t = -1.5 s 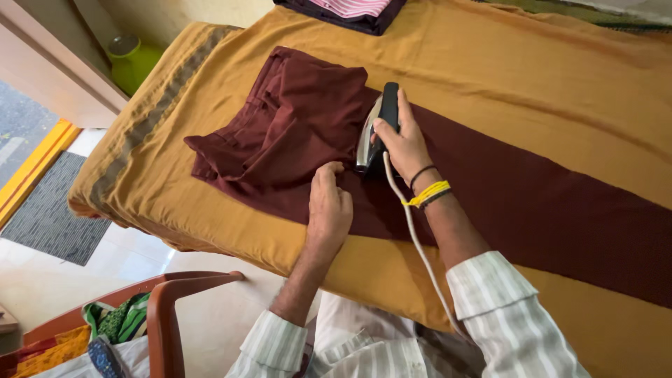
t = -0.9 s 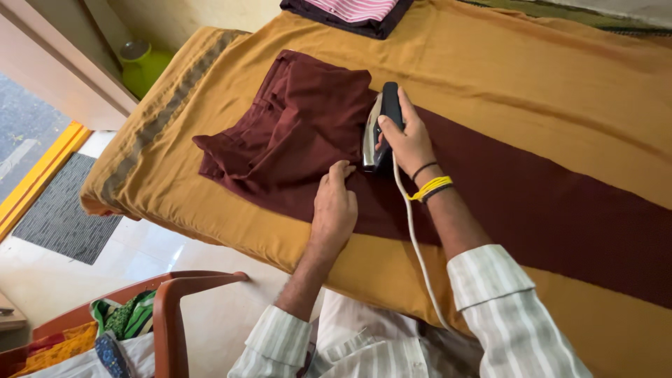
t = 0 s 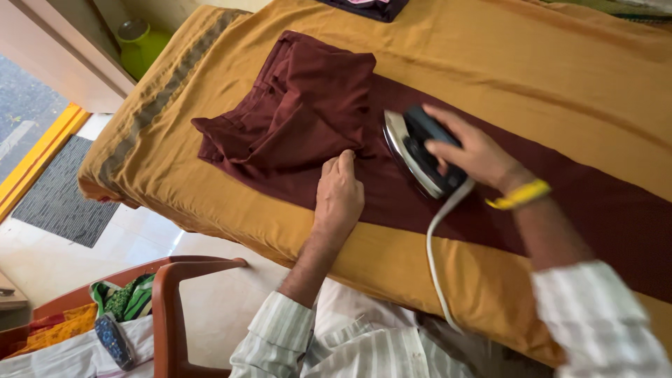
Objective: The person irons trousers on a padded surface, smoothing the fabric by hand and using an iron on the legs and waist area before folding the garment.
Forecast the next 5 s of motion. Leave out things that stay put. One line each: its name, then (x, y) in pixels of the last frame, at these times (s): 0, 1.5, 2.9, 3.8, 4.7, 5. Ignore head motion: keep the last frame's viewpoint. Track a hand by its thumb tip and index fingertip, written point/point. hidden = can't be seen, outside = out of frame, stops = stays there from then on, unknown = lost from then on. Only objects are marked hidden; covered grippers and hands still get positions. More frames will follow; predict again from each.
black and chrome clothes iron: (424, 153) (293, 189) (315, 199) (394, 221) (447, 240) (443, 141)
left hand: (350, 178)/(351, 152) (260, 215)/(253, 194) (211, 145)/(196, 147) (203, 150)/(172, 138) (395, 230)/(392, 193) (404, 238)/(406, 199)
right hand: (433, 151)/(426, 113) (313, 191)/(303, 161) (338, 201)/(322, 171) (420, 230)/(406, 198) (448, 271)/(456, 222) (449, 151)/(473, 102)

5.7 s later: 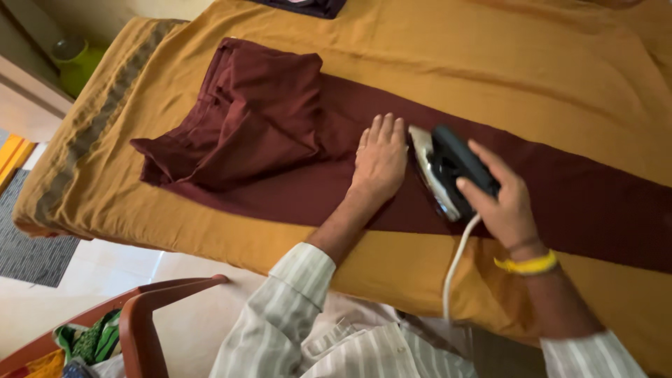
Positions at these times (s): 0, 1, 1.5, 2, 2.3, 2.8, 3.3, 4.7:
black and chrome clothes iron: (449, 174) (500, 139) (520, 213) (543, 196) (562, 195) (598, 228) (641, 181) outside
left hand: (401, 145)/(398, 116) (437, 167)/(436, 134) (474, 164)/(471, 129) (489, 172)/(488, 136) (516, 186)/(521, 153) (541, 191)/(544, 155) (564, 192)/(574, 157) (619, 239)/(627, 183)
right hand: (463, 183)/(473, 148) (508, 144)/(527, 111) (531, 231)/(556, 197) (554, 215)/(582, 181) (571, 207)/(603, 178) (602, 245)/(641, 214) (650, 188)/outside outside

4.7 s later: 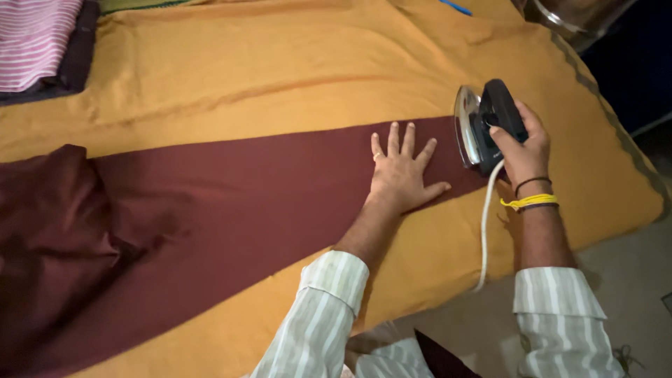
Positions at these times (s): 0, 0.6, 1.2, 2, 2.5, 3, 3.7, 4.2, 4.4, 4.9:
black and chrome clothes iron: (486, 127) (504, 184) (453, 185) (323, 245) (240, 298) outside (228, 302) (213, 306) (165, 326) (125, 349)
left hand: (447, 189)/(431, 138) (424, 214)/(419, 165) (265, 288)/(232, 239) (221, 325)/(165, 280) (165, 344)/(110, 317) outside (299, 300)/(269, 292) (207, 316)/(211, 270) (141, 352)/(134, 301) (130, 350)/(100, 327)
right hand: (493, 131)/(512, 103) (527, 196)/(537, 166) (486, 181)/(475, 159) (358, 234)/(341, 217) (267, 287)/(245, 268) (180, 298)/(170, 253) (310, 229)/(305, 217) (312, 227)/(312, 217) stops

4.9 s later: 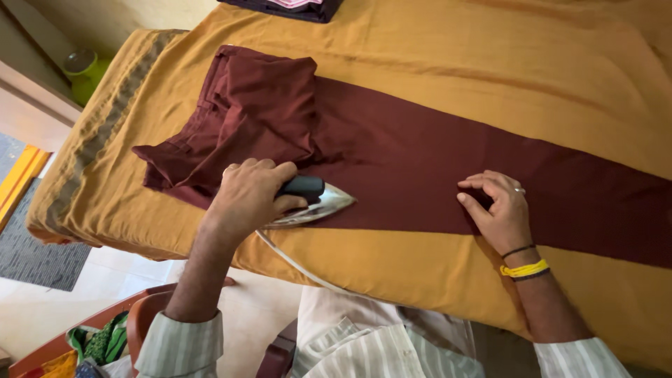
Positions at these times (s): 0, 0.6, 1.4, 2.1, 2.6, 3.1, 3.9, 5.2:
black and chrome clothes iron: (299, 201) (368, 211) (470, 209) (537, 205) (544, 206) (576, 208) (542, 160) (582, 173)
left hand: (302, 203)/(292, 176) (387, 220)/(361, 197) (506, 224)/(468, 202) (588, 217)/(546, 201) (601, 218)/(556, 200) (642, 226)/(602, 204) (606, 167)/(560, 151) (646, 172)/(613, 165)
right hand: (460, 196)/(464, 185) (454, 197)/(458, 180) (565, 214)/(602, 185) outside outside outside (638, 195)/(662, 172) (644, 200)/(669, 176)

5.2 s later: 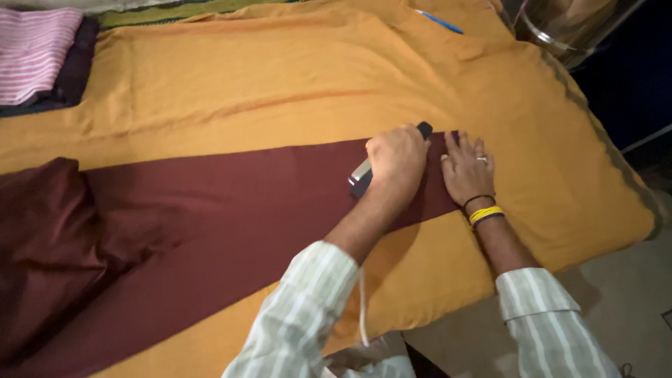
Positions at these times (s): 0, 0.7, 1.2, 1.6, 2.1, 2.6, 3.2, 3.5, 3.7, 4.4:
black and chrome clothes iron: (388, 163) (357, 177) (333, 182) (332, 156) (307, 192) (284, 187) (251, 176) (257, 218) (243, 197) (230, 230)
left hand: (426, 145)/(405, 148) (390, 158)/(361, 164) (366, 160)/(337, 170) (360, 130)/(331, 137) (339, 162)/(309, 175) (315, 156)/(286, 171) (275, 146)/(246, 155) (286, 180)/(260, 202) (269, 161)/(241, 177) (255, 193)/(232, 218)
right hand: (444, 159)/(449, 133) (429, 168)/(430, 140) (427, 162)/(432, 134) (407, 171)/(418, 138) (384, 182)/(382, 153) (375, 174)/(379, 143) (340, 189)/(341, 159) (331, 189)/(327, 161) (319, 195)/(314, 165) (316, 199)/(310, 169)

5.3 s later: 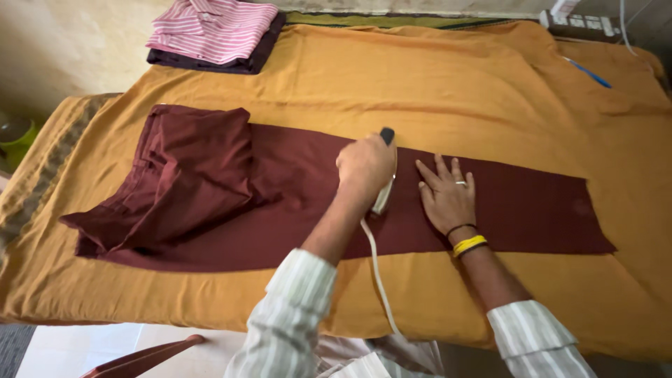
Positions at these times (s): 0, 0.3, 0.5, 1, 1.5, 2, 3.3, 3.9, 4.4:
black and chrome clothes iron: (375, 171) (386, 162) (376, 171) (370, 153) (363, 179) (355, 167) (278, 133) (384, 184) (370, 208)
maroon trousers: (307, 195) (307, 195) (307, 195) (307, 195) (305, 192) (302, 194) (308, 190) (308, 190) (315, 181)
left hand: (394, 139)/(374, 155) (394, 137)/(374, 121) (356, 159)/(332, 145) (341, 215)/(328, 187) (244, 182)/(242, 181) (255, 295)/(222, 277) (292, 200)/(273, 194) (253, 190)/(240, 187) (184, 183)/(151, 182)
right hand: (421, 185)/(419, 162) (426, 178)/(424, 161) (431, 187)/(431, 171) (376, 178)/(383, 144) (376, 183)/(381, 156) (365, 175)/(370, 148) (281, 136)/(279, 107) (401, 189)/(403, 162) (387, 214)/(384, 183)

